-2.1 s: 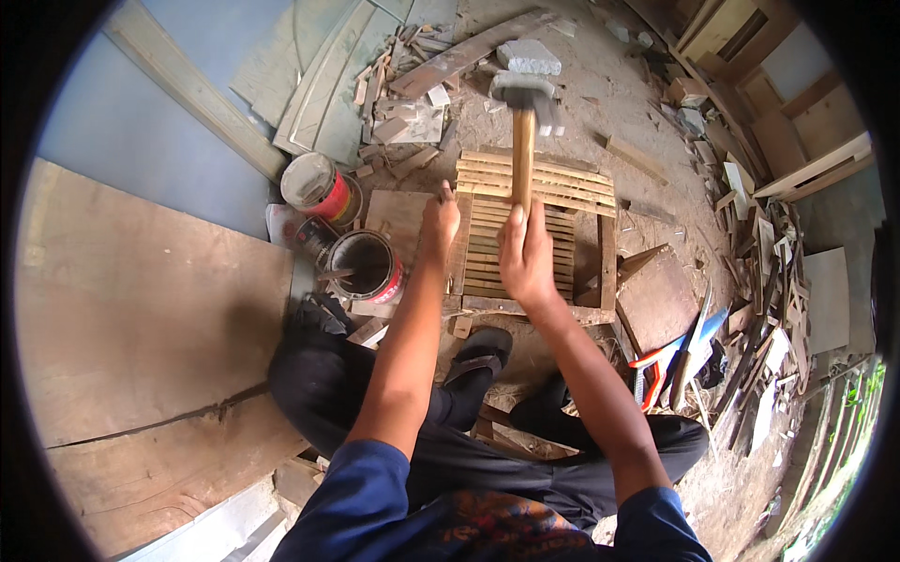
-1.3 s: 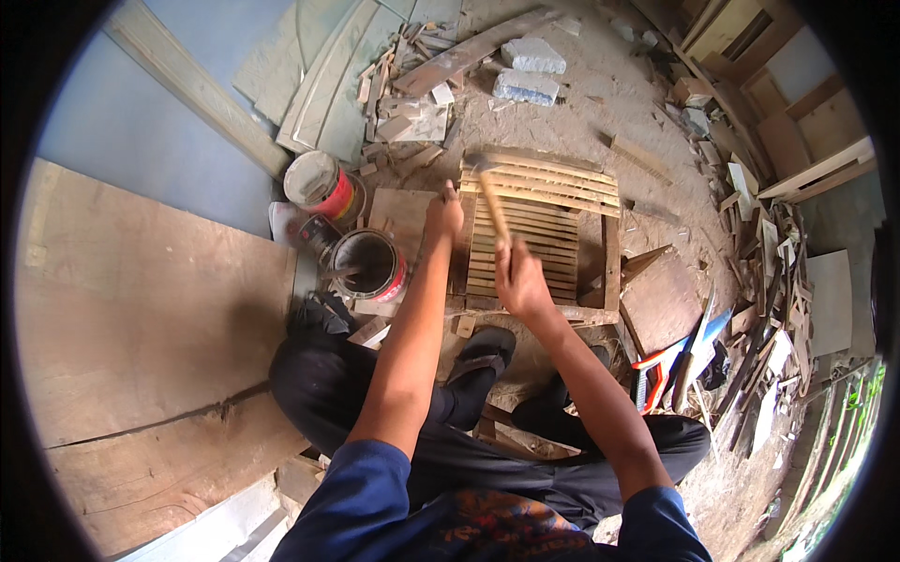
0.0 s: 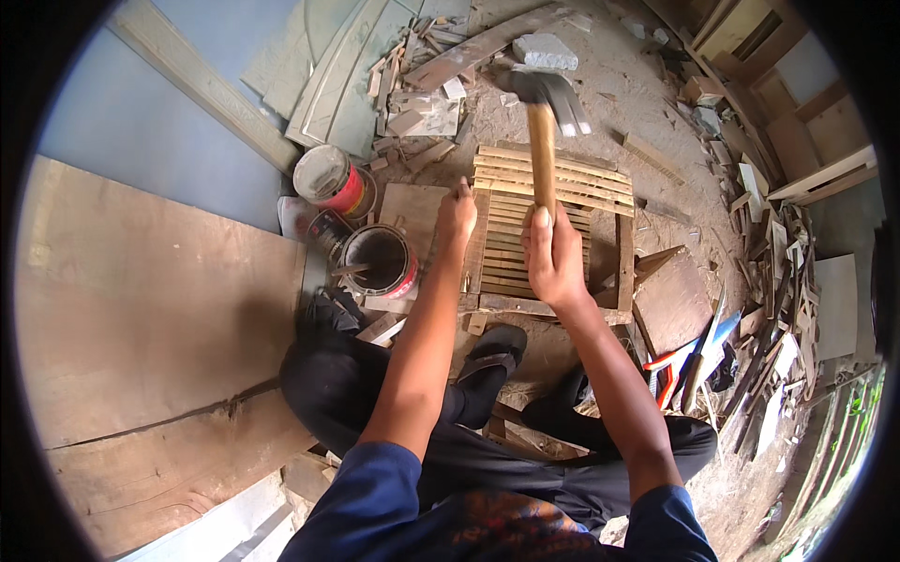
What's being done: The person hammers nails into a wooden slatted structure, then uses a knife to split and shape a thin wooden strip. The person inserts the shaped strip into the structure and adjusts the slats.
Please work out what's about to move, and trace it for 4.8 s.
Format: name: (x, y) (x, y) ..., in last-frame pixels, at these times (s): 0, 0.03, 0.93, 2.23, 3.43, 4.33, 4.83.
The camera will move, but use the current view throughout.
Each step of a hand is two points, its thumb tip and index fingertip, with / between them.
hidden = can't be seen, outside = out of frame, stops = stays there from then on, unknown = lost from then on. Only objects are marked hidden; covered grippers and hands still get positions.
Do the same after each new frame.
claw hammer with wooden handle: (543, 152) (540, 166) (517, 206) (520, 163) (750, 410) (657, 455) hidden
left hand: (463, 181)/(468, 198) (462, 181)/(468, 198) (460, 178)/(463, 197) (459, 180)/(461, 200) (738, 398)/(741, 396) (706, 377)/(705, 377) (688, 312)/(686, 296)
right hand: (528, 218)/(523, 241) (526, 224)/(525, 245) (524, 237)/(532, 257) (517, 222)/(515, 243) (722, 433)/(720, 422) (650, 451)/(653, 458) (701, 408)/(696, 412)

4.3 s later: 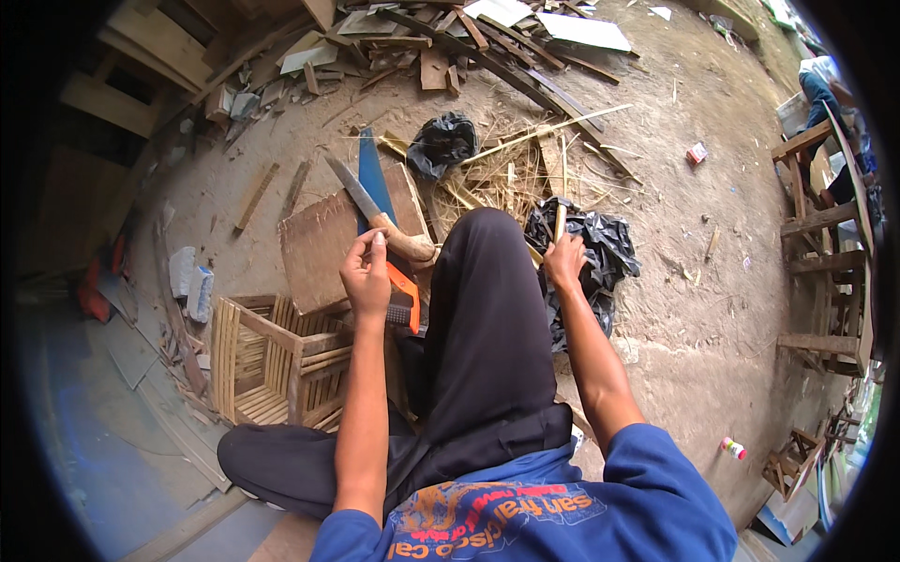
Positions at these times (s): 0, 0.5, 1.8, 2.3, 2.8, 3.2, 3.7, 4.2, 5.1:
long knife with wooden handle: (375, 215) (375, 215) (375, 215) (375, 215) (375, 215) (375, 215) (375, 215) (370, 214) (312, 262)
long thin bamboo strip: (546, 131) (547, 138) (541, 140) (541, 140) (541, 140) (531, 141) (367, 146) (256, 237) (195, 320)
left hand: (376, 237)/(383, 231) (342, 222)/(332, 219) (361, 241)/(353, 233) (372, 234)/(346, 221) (366, 241)/(339, 224) (367, 232)/(343, 219) (338, 199)/(350, 192) (279, 237)/(290, 239) (220, 301)/(232, 296)
right hand: (550, 240)/(564, 233) (511, 160)/(519, 164) (421, 208)/(425, 216) (491, 173)/(493, 177) (482, 162)/(487, 160) (495, 158)/(500, 158) (398, 260)/(396, 244) (388, 246)/(408, 217) (329, 290)/(343, 274)

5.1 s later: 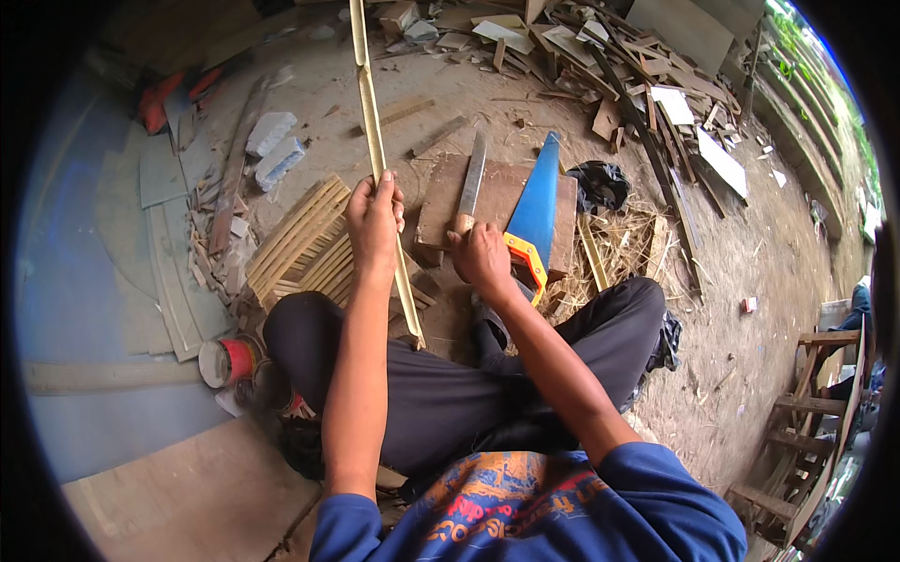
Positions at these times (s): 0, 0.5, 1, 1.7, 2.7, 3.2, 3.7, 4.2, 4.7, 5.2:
long knife with wooden handle: (468, 204) (476, 208) (476, 208) (477, 207) (501, 241) (474, 256) (497, 223) (492, 239) (490, 245) (492, 257)
blue hand saw with orange handle: (532, 219) (528, 217) (618, 251) (608, 266) stops
long thin bamboo strip: (380, 169) (455, 157) (480, 147) (418, 88) (389, 111) (369, 116) (428, 112) (397, 119) (421, 105) (431, 101)
left hand: (386, 174)/(397, 179) (427, 160)/(446, 167) (440, 153)/(462, 158) (375, 135)/(418, 152) (409, 167)/(429, 178) (336, 148)/(386, 172) (392, 143)/(427, 179) (375, 153)/(412, 182) (394, 137)/(430, 165) (404, 138)/(436, 152)
right hand: (458, 237)/(476, 232) (497, 292)/(508, 268) (573, 275)/(586, 264) (472, 229)/(489, 220) (492, 295)/(504, 289) (480, 308)/(490, 298) (493, 286)/(504, 275) (495, 297)/(503, 288) (495, 303)/(503, 292) (498, 315)/(506, 301)

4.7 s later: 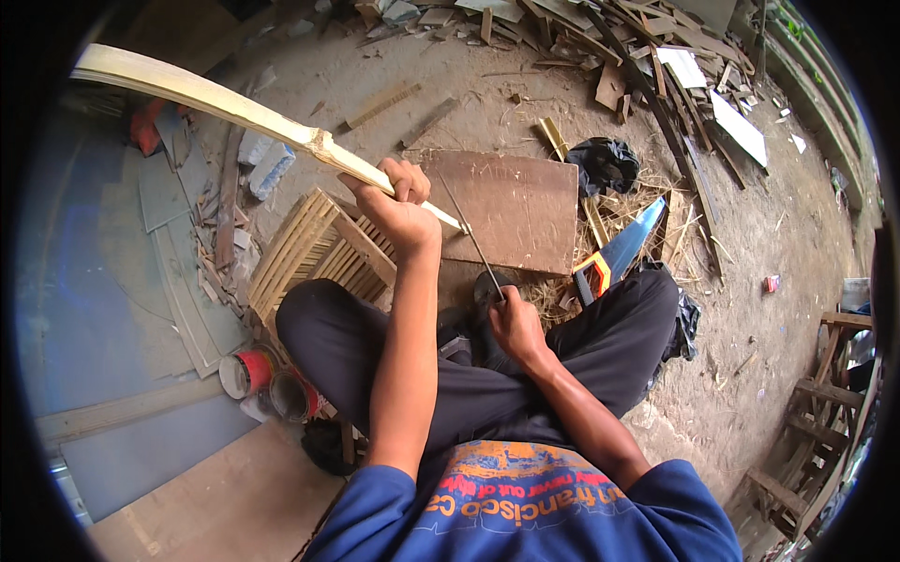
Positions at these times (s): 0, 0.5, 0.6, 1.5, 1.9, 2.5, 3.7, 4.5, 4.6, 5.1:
long knife with wooden handle: (481, 253) (486, 263) (485, 261) (488, 265) (512, 248) (532, 255) hidden outside (490, 61) (394, 155)
long thin bamboo strip: (337, 156) (346, 149) (339, 155) (370, 121) (299, 149) (330, 175) (594, 32) outside outside (275, 32)
left hand: (340, 173)/(392, 190) (351, 173)/(396, 175) (349, 174)/(389, 165) (370, 162)/(411, 190) (304, 171)/(357, 186) (315, 178)/(349, 175) (467, 103)/(473, 169) unknown
right hand: (494, 308)/(502, 296) (498, 320)/(506, 305) (496, 319)/(505, 302) (496, 320)/(504, 303) (506, 302)/(513, 291) (514, 288)/(516, 296) unknown

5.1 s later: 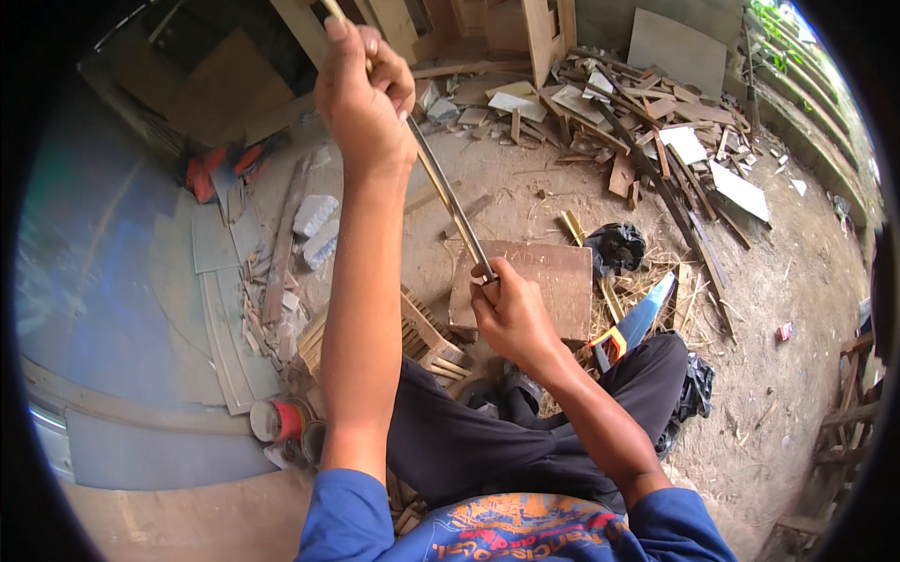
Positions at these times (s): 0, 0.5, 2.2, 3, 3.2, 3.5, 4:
long knife with wooden handle: (461, 225) (471, 209) (522, 302) (470, 222) (514, 297) (518, 291) (422, 176)
long thin bamboo strip: (411, 140) (416, 153) (374, 146) (396, 142) (396, 148) (390, 150) (389, 150)
left hand: (335, 20)/(386, 51) (334, 14)/(378, 47) (280, 58)/(324, 63) (302, 45)/(344, 77) (295, 48)/(336, 80) (287, 53)/(327, 82) (284, 56)/(335, 82)
right hand: (484, 296)/(490, 283) (489, 297)/(497, 286) (524, 344)/(534, 332) (486, 294)/(492, 242) (519, 337)/(523, 298) (523, 334)/(530, 296) (452, 276)/(455, 209)

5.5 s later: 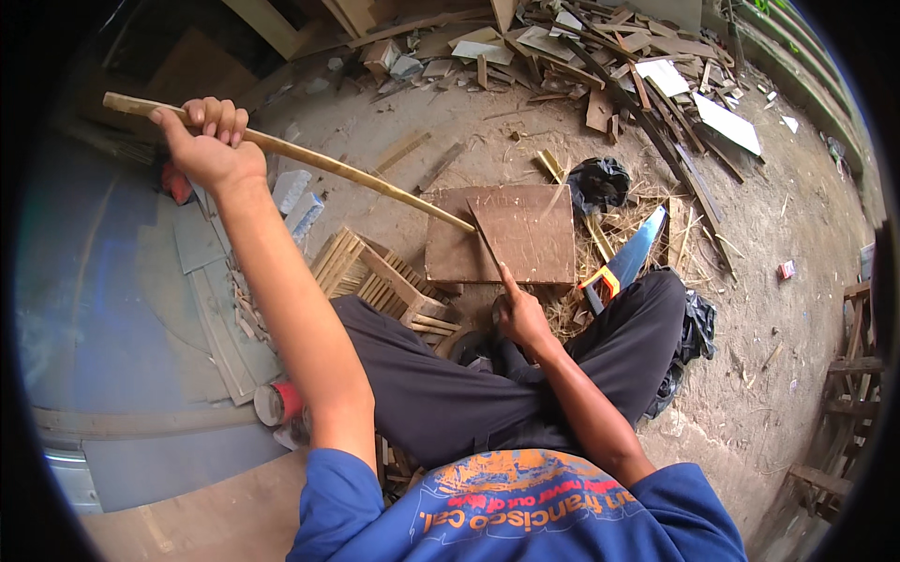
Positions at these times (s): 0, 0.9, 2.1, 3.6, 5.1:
long knife with wooden handle: (494, 257) (351, 174) (470, 203) (437, 191) (422, 193)
long thin bamboo strip: (298, 153) (301, 157) (328, 125) (330, 129) (346, 135)
left hand: (154, 107)/(199, 122) (130, 143)/(198, 147) (164, 75)/(230, 77) (155, 93)/(234, 98) (160, 88)/(241, 96)
right hand: (506, 305)/(507, 262) (424, 278)/(400, 208) (489, 278)/(491, 221) (465, 274)/(458, 210) (476, 288)/(467, 222)

